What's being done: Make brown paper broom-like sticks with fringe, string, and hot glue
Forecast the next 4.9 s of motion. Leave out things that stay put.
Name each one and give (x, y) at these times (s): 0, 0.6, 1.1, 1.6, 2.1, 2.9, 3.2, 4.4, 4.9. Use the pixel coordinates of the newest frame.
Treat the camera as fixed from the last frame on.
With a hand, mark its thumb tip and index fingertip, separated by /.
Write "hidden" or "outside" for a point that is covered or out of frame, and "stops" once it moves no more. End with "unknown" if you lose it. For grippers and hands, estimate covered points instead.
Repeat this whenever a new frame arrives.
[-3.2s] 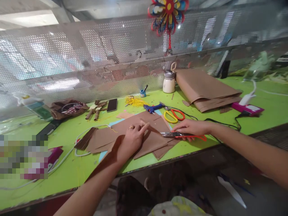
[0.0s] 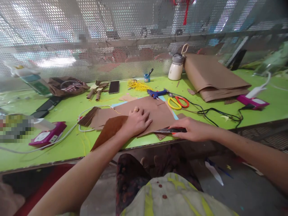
orange utility knife: (174, 130) (168, 131) (164, 133) (162, 133) (160, 134) (185, 106) (177, 103) (190, 110) (190, 110)
long brown paper sheet: (131, 122) (128, 124) (129, 124) (128, 124) (127, 125) (126, 128) stops
small brown paper rectangle: hidden hidden hidden hidden hidden (149, 119) (149, 119) (140, 116) (142, 112)
left hand: (152, 121)/(150, 115) (152, 121)/(149, 115) (152, 121)/(149, 115) (153, 121)/(149, 116) (153, 122)/(149, 116) (145, 115)/(145, 114) (139, 113)/(140, 113) (138, 105)/(141, 109) (133, 104)/(136, 105)
right hand: (174, 136)/(168, 133) (168, 137)/(164, 134) (165, 139)/(160, 136) (162, 139)/(157, 136) (160, 140)/(156, 136) (183, 109)/(182, 105) (175, 106)/(173, 103) (153, 100)/(153, 97) unknown

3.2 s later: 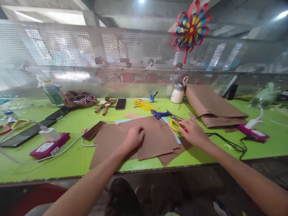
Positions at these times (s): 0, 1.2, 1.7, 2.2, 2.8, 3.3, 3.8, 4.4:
orange utility knife: (181, 125) (194, 134) stops
small brown paper rectangle: (153, 139) (146, 135) (147, 130) (146, 131) (142, 125) stops
brown paper offcut: hidden (161, 126) (163, 126) (164, 126) (183, 158) (215, 193) (211, 178) (217, 176)
left hand: (143, 131)/(144, 132) (144, 124)/(146, 128) (140, 122)/(142, 124) (141, 126)/(142, 125) (134, 122)/(134, 119) (133, 121)/(134, 117) (134, 121)/(135, 118) (135, 122)/(136, 119)
right hand: (179, 128)/(177, 125) (159, 120)/(158, 117) unknown

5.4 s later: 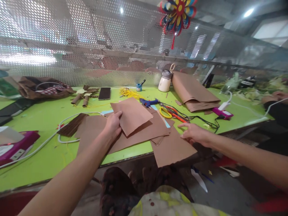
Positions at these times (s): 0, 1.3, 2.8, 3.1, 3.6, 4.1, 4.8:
long brown paper sheet: (122, 137) (122, 137) (122, 137) (122, 137) (122, 137) (122, 137) (132, 134)
small brown paper rectangle: (132, 116) (139, 123) (136, 117) (136, 115) (137, 113) (151, 101) (154, 103)
brown paper offcut: (173, 148) (162, 145) stops
left hand: (123, 112)/(124, 109) (131, 116)/(132, 114) (125, 109)/(130, 108) (121, 106)/(129, 106) (126, 113)/(130, 113) (129, 111)/(132, 116) (136, 131)/(130, 130)
right hand: (180, 136)/(177, 126) (149, 104)/(148, 102) (150, 118)/(142, 116) (150, 117)/(142, 114) (149, 115)/(143, 112) (157, 108)/(152, 100) (157, 102)/(158, 99)

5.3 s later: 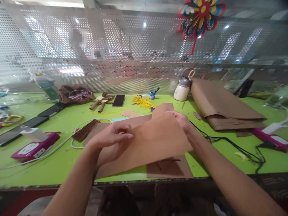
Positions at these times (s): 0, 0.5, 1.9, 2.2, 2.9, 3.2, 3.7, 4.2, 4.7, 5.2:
long brown paper sheet: (140, 146) hidden (136, 139) (129, 132) (116, 125) (129, 140) (140, 145) (141, 143) (129, 138) (134, 145)
small brown paper rectangle: (163, 110) (155, 124) hidden (189, 124) outside (175, 188) (176, 189) (182, 178) (188, 167) (195, 145)
right hand: (167, 118)/(166, 114) (162, 124)/(161, 118) unknown

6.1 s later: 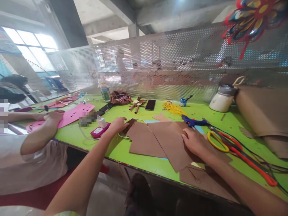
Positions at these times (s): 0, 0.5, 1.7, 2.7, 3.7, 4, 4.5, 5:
pleated brown paper strip: (128, 126) (130, 124) (172, 124) (172, 141) stops
yellow string: hidden (119, 147) (151, 153) (193, 148) (192, 151) (194, 141) (189, 143) (187, 146)
left hand: (129, 123)/(127, 121) (130, 128)/(128, 121) (173, 127)/(173, 126) (176, 146)/(173, 141) (173, 143)/(170, 142) (173, 143)/(170, 142) (173, 141)/(169, 141) (170, 141)/(168, 143)
right hand: (184, 134)/(182, 134) (184, 134)/(182, 135) (180, 132)/(181, 133) (187, 136)/(184, 127) (187, 141)/(186, 144) (218, 141)/(218, 147) (185, 133)/(190, 137) (189, 135)/(193, 138)

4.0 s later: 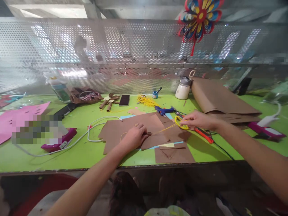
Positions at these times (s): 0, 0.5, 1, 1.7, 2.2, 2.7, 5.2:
pleated brown paper strip: (145, 135) (145, 134) (145, 135) (145, 137) (145, 136) (145, 135) (139, 135)
yellow string: (164, 129) (161, 132) (160, 135) (166, 136) stops
blue hot glue gun: (164, 110) (164, 110) (164, 110) (163, 112) (172, 104) (178, 105) (158, 115)
right hand: (181, 125)/(182, 129) (158, 124)/(162, 126) (161, 125)/(164, 127) (168, 112)/(164, 111) (173, 107)/(173, 107) (176, 108)/(177, 110) (158, 118)/(157, 115)

